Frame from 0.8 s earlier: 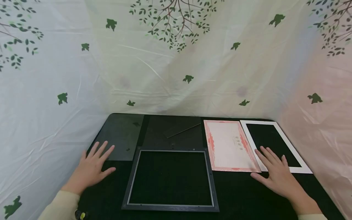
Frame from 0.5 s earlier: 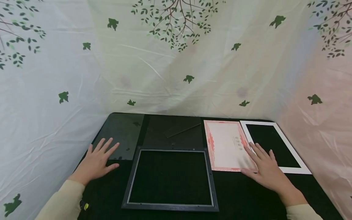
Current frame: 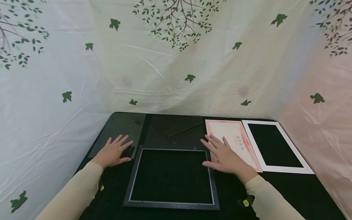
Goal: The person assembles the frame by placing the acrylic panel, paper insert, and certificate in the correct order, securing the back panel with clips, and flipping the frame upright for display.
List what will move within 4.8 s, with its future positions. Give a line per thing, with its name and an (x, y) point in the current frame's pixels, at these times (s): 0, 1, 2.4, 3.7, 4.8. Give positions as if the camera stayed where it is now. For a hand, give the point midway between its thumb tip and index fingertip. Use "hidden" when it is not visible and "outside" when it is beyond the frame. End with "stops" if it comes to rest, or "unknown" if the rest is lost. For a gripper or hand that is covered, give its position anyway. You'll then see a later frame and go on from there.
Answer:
clear acrylic panel: (121, 134) (122, 132) (130, 136) (144, 147) (180, 155)
left hand: (133, 150) (133, 152) (145, 150) (132, 134) (152, 140)
right hand: (203, 152) (163, 150) (146, 148) (169, 142) (217, 140)

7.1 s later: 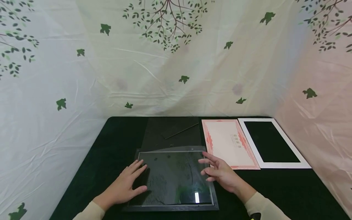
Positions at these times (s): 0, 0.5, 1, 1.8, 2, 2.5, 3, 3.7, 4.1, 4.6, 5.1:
right hand: (204, 160) (203, 161) (202, 160) (203, 167) (203, 168) (198, 178) unknown

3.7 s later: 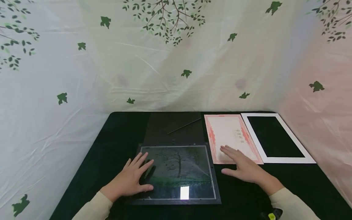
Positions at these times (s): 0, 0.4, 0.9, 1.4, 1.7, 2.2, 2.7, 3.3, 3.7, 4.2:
white paper mat border: (274, 136) (274, 136) (274, 136) (278, 138) (280, 137) (253, 130) (240, 134) (225, 140) (219, 141) (199, 144)
left hand: (154, 173) (165, 167) (201, 158) (225, 156) (239, 154) (240, 155) (223, 149) (200, 142) (194, 144) (181, 153)
right hand: (221, 159) (260, 151) (273, 159) (274, 161) (271, 159) (252, 158) (242, 165) (234, 173) (228, 170) (214, 175)

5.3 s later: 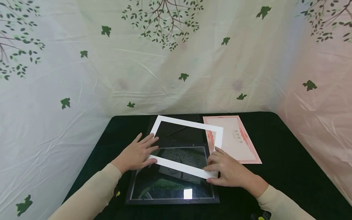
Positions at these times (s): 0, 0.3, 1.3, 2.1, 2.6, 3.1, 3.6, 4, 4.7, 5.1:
white paper mat border: (185, 145) (179, 149) (173, 168) (173, 171) stops
left hand: (158, 154) (153, 163) (148, 187) stops
right hand: (205, 176) (205, 176) (202, 190) (201, 193) (201, 186) (201, 184) (203, 181) (233, 155) (246, 154) (246, 155)

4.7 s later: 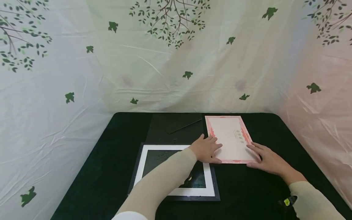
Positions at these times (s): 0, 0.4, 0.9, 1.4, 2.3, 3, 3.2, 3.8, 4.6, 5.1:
pink-bordered certificate: (230, 138) (230, 138) (231, 138) (231, 137) (233, 134) (228, 133) (230, 135) (222, 140) (210, 131) (215, 131)
left hand: (222, 153) (225, 156) (223, 156) (224, 156) (225, 147) (218, 144) (217, 145) (211, 150) (192, 138) (179, 129)
right hand: (247, 154) (247, 155) (247, 156) (246, 154) (253, 145) (249, 145) (251, 145) (243, 148) (232, 129) (232, 125)

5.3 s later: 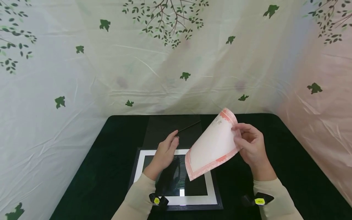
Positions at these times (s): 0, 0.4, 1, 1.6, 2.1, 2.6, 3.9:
pink-bordered certificate: (212, 145) (210, 142) (201, 127) (192, 126) (193, 132) (191, 132) (183, 130)
left hand: (179, 135) (185, 138) (185, 144) (177, 138) (173, 135) (170, 133) (158, 128)
right hand: (235, 132) (238, 132) (236, 129) (222, 136) (220, 139) (220, 135) (227, 127)

